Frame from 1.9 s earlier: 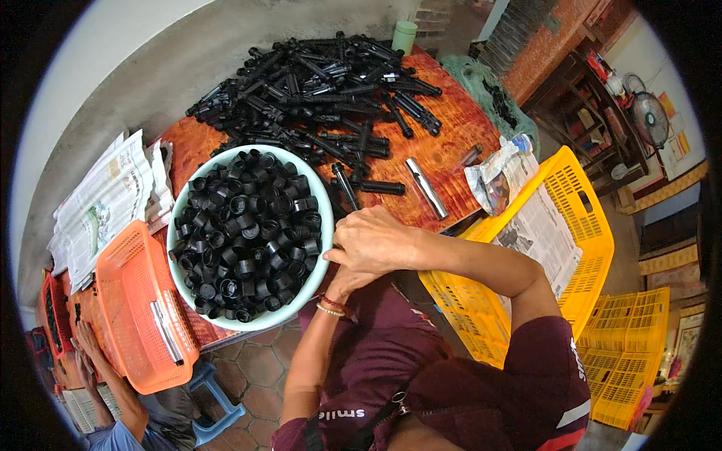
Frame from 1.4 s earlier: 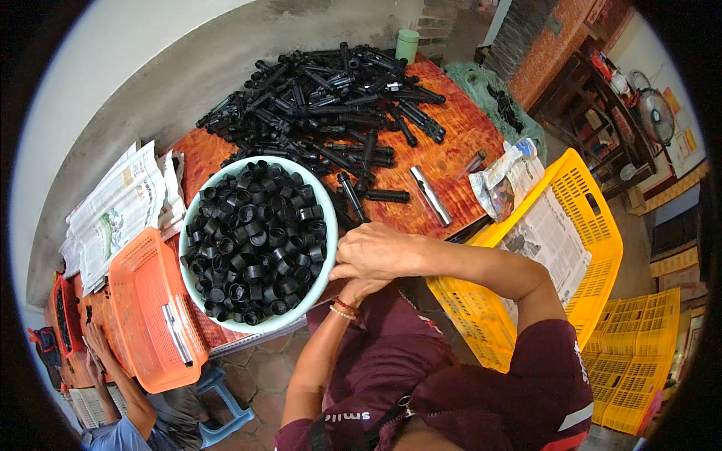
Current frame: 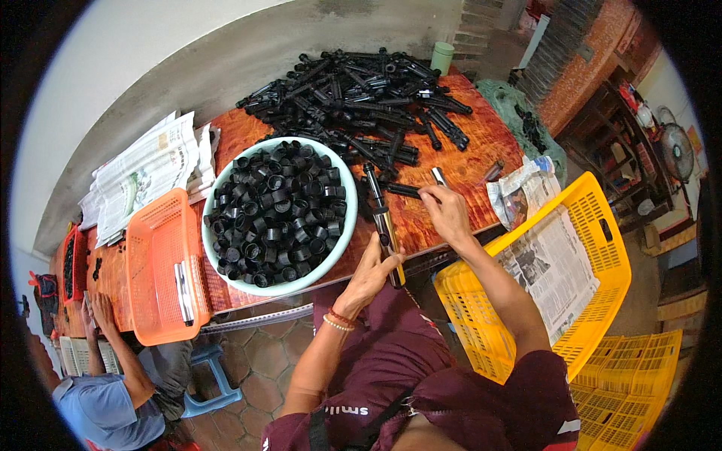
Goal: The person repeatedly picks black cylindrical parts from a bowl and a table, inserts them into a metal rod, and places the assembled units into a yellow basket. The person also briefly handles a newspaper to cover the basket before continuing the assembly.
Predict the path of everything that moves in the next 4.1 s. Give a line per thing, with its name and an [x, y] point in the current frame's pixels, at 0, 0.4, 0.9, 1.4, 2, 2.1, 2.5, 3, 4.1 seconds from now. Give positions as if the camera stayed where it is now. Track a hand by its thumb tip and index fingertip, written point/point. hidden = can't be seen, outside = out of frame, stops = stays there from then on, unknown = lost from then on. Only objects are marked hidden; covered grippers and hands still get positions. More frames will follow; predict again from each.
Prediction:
shiny metal tube: [388, 245] [380, 258] [159, 286] [178, 294] stops
shiny metal tube: [441, 183] [441, 183] [441, 183] [441, 183] [451, 186] [446, 191] [392, 266] [382, 281] [386, 237]
black plastic rod insert: [403, 191] [403, 191] [403, 191] [403, 191] [403, 191] [403, 191] [403, 191] [396, 189] [423, 239]
left hand: [400, 255]/[397, 239] [397, 277]/[384, 259] [169, 282]/[162, 275] [172, 295]/[163, 286] [222, 295]/[219, 273] [291, 313]/[294, 288] [394, 253]/[403, 261] [389, 267]/[383, 286] [398, 225]/[399, 218]
right hand: [424, 192]/[423, 190] [423, 194]/[423, 192] [424, 198]/[424, 195] [442, 177]/[443, 176] [446, 201]/[453, 189] [442, 209]/[443, 194] [403, 277]/[398, 262] [401, 195]/[402, 180] [434, 252]/[432, 240]

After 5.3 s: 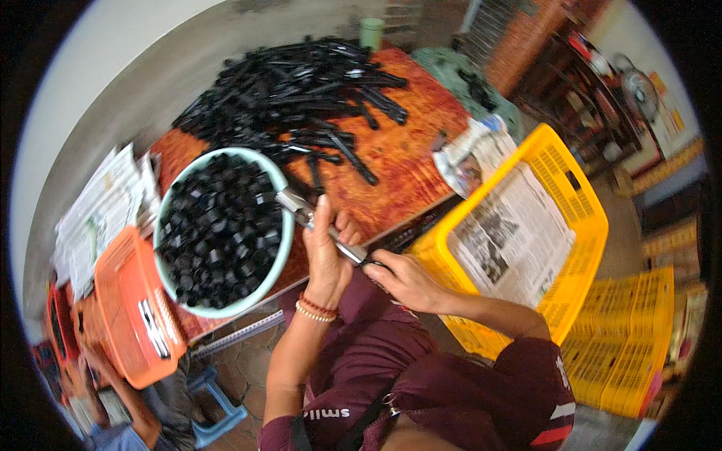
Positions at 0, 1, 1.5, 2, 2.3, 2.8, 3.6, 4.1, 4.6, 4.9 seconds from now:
shiny metal tube: [322, 228] [331, 226] [299, 221] [292, 238] [294, 241] [260, 239] [311, 234] [317, 236] [316, 242] [329, 211]
black plastic rod insert: [370, 264] [378, 277] [365, 266] [363, 261] [363, 261] [356, 256] [365, 256] [369, 255] [371, 263] hidden
left hand: [323, 198]/[330, 217] [338, 200]/[342, 218] [268, 204]/[305, 215] [293, 207]/[298, 235] [295, 209]/[298, 238] [243, 206]/[250, 237] [309, 204]/[309, 234] [317, 208]/[317, 236] [325, 216]/[326, 241] [351, 197]/[345, 216]
right hand: [367, 267]/[376, 268] [371, 263]/[372, 276] [355, 269]/[359, 279] [371, 270]/[383, 262] [366, 272]/[377, 257] [422, 251]/[391, 176] [381, 226]/[376, 222] [362, 270]/[379, 256] [363, 274]/[376, 258] [382, 242]/[385, 226]

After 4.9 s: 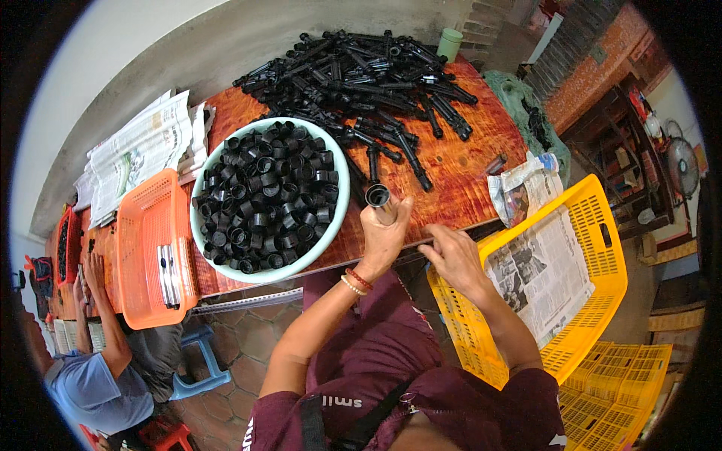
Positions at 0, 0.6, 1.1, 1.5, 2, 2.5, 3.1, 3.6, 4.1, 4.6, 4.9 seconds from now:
shiny metal tube: [382, 205] [388, 222] [392, 218] [393, 217] [389, 217] [389, 220] [390, 220] [399, 227] hidden hidden hidden
black plastic cap: hidden hidden [304, 169] [374, 189] [389, 210] [391, 212] [390, 212] hidden hidden hidden hidden
left hand: [408, 197]/[398, 214] [404, 210]/[391, 219] [405, 216]/[396, 209] [404, 215]/[392, 213] [403, 213]/[389, 214] [407, 214]/[398, 202] [409, 215]/[398, 206] [417, 220]/[405, 216] [408, 229]/[404, 216] [401, 230]/[398, 216] [408, 234]/[405, 220]
right hand: [423, 248]/[430, 233] [417, 206]/[421, 202] [310, 183]/[299, 165] [379, 197]/[369, 184] [397, 223]/[401, 204] [396, 224]/[387, 201] [393, 221]/[396, 203] [376, 209]/[386, 188] [337, 237]/[362, 223] [340, 241]/[362, 224] [343, 236]/[364, 223]

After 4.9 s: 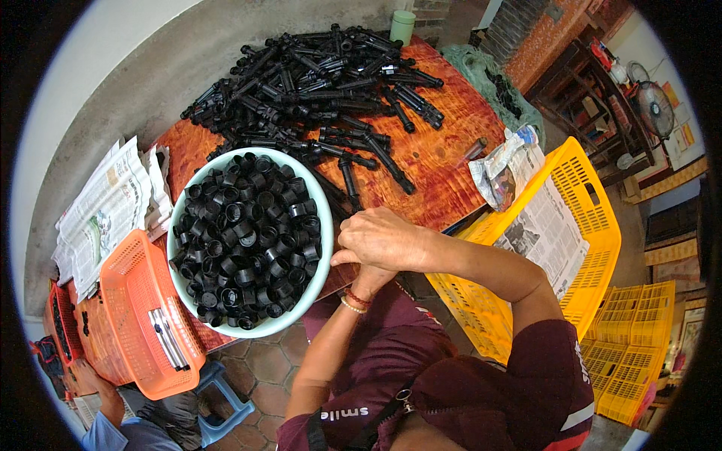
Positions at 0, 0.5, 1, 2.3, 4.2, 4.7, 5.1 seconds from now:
shiny metal tube: hidden hidden hidden [383, 236] [395, 229] stops
black plastic cap: hidden hidden hidden [386, 225] [404, 218] stops
short metal cylinder tool: [475, 149] [475, 149] [475, 149] [477, 153] [430, 210] [426, 211] [417, 216]
left hand: [400, 241]/[394, 228] [400, 238]/[396, 224] [395, 240]/[392, 226] [403, 231]/[388, 242] [405, 229]/[394, 231] [404, 231]/[391, 235] [404, 231]/[398, 225]
right hand: [336, 265]/[355, 245] [333, 263]/[353, 243] [332, 265]/[352, 247] [483, 147]/[475, 151] [436, 231]/[418, 206] [437, 230]/[412, 210] [436, 224]/[404, 212]

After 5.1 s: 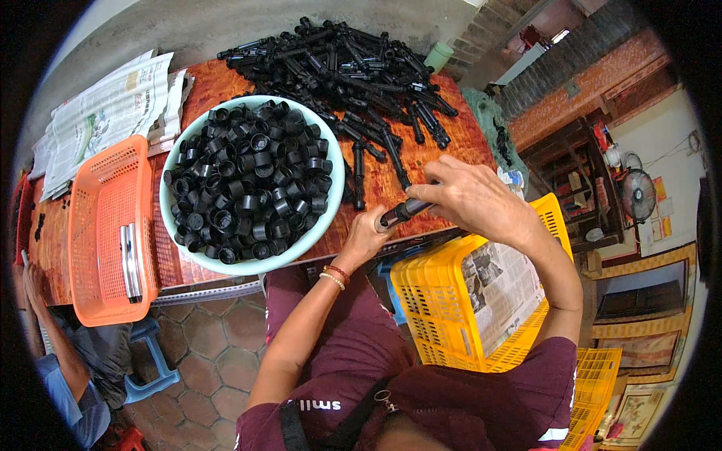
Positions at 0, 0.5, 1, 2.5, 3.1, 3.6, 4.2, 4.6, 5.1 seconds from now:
short metal cylinder tool: [417, 204] [412, 207] [404, 211] [429, 205] [431, 205] [427, 207] [410, 204] hidden hidden
right hand: [440, 208]/[417, 189] [436, 204]/[429, 195] [422, 213]/[425, 207] [438, 213]/[416, 192] [446, 213]/[420, 194] [445, 213]/[418, 197] [429, 212]/[421, 202] [426, 211]/[425, 203] [422, 212]/[418, 202]

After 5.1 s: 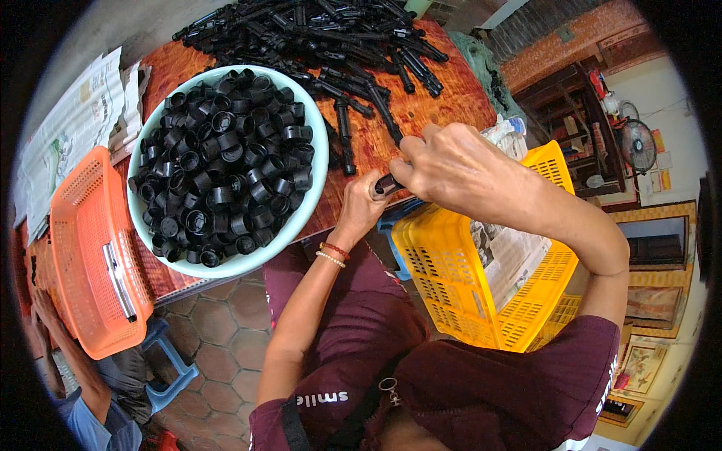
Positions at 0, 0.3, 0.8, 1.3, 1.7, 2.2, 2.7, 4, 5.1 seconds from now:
shiny metal tube: [380, 188] [378, 187] [374, 181] [370, 184] [364, 186] [370, 183] [167, 320] hidden hidden
black plastic cap: [389, 183] [386, 181] [380, 174] [375, 175] [367, 176] [377, 173] [124, 299] hidden hidden
short metal cylinder tool: hidden hidden hidden [493, 99] [480, 116] [471, 120] stops
left hand: [392, 188]/[378, 188] [390, 188]/[378, 187] [384, 183]/[377, 177] [386, 182]/[378, 183] [380, 182]/[371, 187] [389, 179]/[374, 190] [192, 334]/[193, 300] [137, 249]/[127, 236] [150, 252]/[145, 239]
right hand: [425, 176]/[419, 165] [418, 176]/[420, 169] [423, 179]/[431, 174] [480, 104]/[484, 99] [467, 119]/[475, 117] [470, 112]/[486, 96] [436, 170]/[436, 153] [501, 276]/[511, 282] [497, 276]/[499, 281]

